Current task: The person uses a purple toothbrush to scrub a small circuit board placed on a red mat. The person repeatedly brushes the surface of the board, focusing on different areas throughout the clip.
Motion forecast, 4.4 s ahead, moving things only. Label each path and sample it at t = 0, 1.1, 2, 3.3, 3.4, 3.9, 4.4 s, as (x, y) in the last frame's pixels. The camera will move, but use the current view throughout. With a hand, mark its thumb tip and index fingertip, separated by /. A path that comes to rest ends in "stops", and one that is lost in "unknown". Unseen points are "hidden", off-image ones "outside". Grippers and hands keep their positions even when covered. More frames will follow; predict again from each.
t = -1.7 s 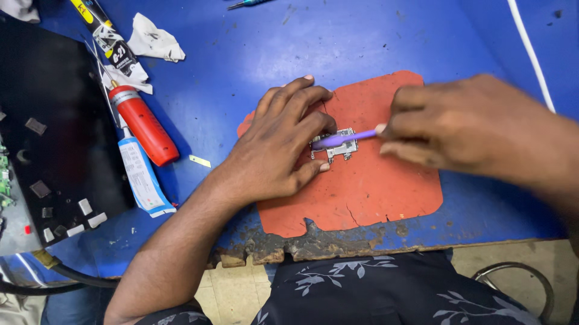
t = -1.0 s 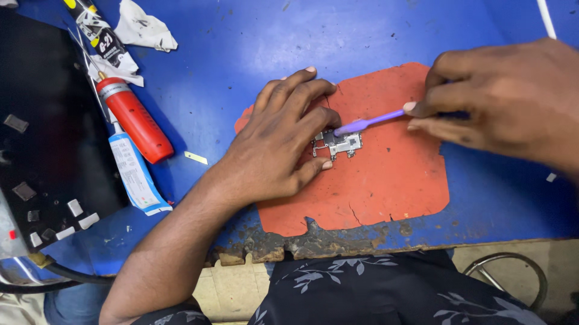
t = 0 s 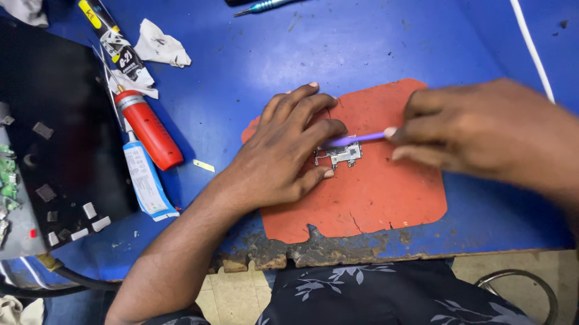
purple toothbrush: (367, 137) (361, 147) (365, 136) (375, 132) (362, 137) (363, 140) (384, 127)

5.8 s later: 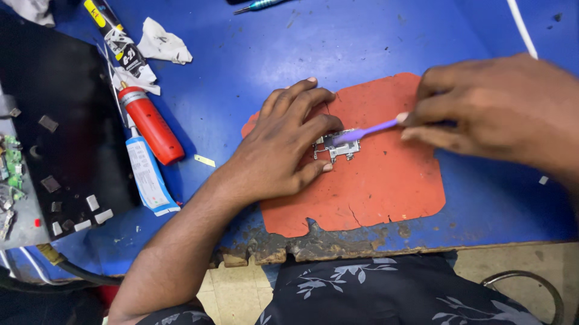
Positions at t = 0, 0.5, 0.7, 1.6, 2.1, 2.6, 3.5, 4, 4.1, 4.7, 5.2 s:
purple toothbrush: (378, 127) (361, 143) (361, 140) (359, 135) (361, 133) (382, 122) (381, 123) (369, 131) (385, 118) (384, 123) (364, 135)
right hand: (398, 153)/(396, 134) (402, 159)/(398, 138) (401, 155)/(397, 135) (396, 157)/(393, 137) (404, 153)/(392, 134) (404, 148)/(400, 133) (410, 149)/(402, 129) (411, 147)/(401, 128) (412, 141)/(406, 123) (405, 146)/(399, 127) (404, 153)/(394, 135)

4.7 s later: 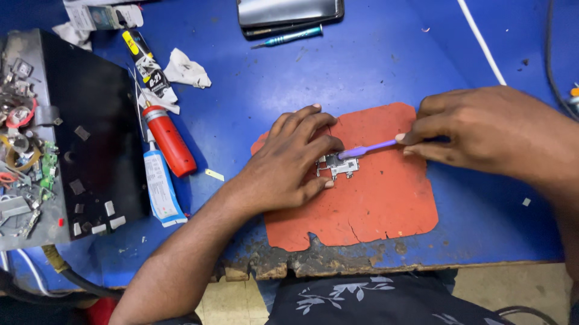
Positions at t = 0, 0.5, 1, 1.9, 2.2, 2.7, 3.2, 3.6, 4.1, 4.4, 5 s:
purple toothbrush: (380, 145) (363, 156) (364, 153) (370, 140) (371, 136) (372, 131) (374, 131) (389, 134) (393, 131) (405, 134) (401, 135)
left hand: (328, 181)/(336, 145) (328, 180)/(335, 144) (326, 181)/(334, 145) (327, 177)/(338, 141) (330, 178)/(338, 142) (329, 176)/(338, 141) (329, 175)/(337, 141) (333, 174)/(342, 139) (340, 166)/(349, 133) (342, 175)/(351, 143) (344, 176)/(352, 144)
right hand: (399, 166)/(393, 149) (398, 171)/(389, 157) (400, 166)/(396, 150) (399, 152)/(394, 138) (399, 147)/(397, 135) (399, 132)/(400, 125) (401, 134)/(392, 124) (398, 142)/(389, 131) (424, 152)/(409, 134) (432, 156)/(415, 143) (433, 152)/(417, 140)

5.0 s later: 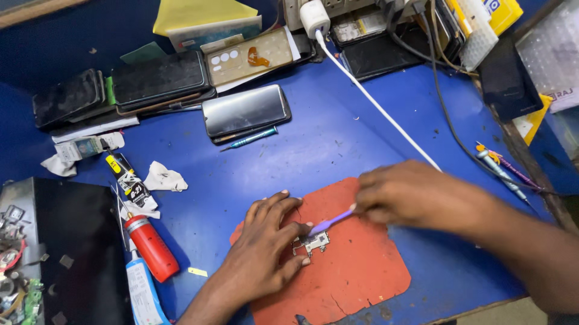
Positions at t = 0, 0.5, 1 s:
purple toothbrush: (341, 217) (341, 221) (328, 227)

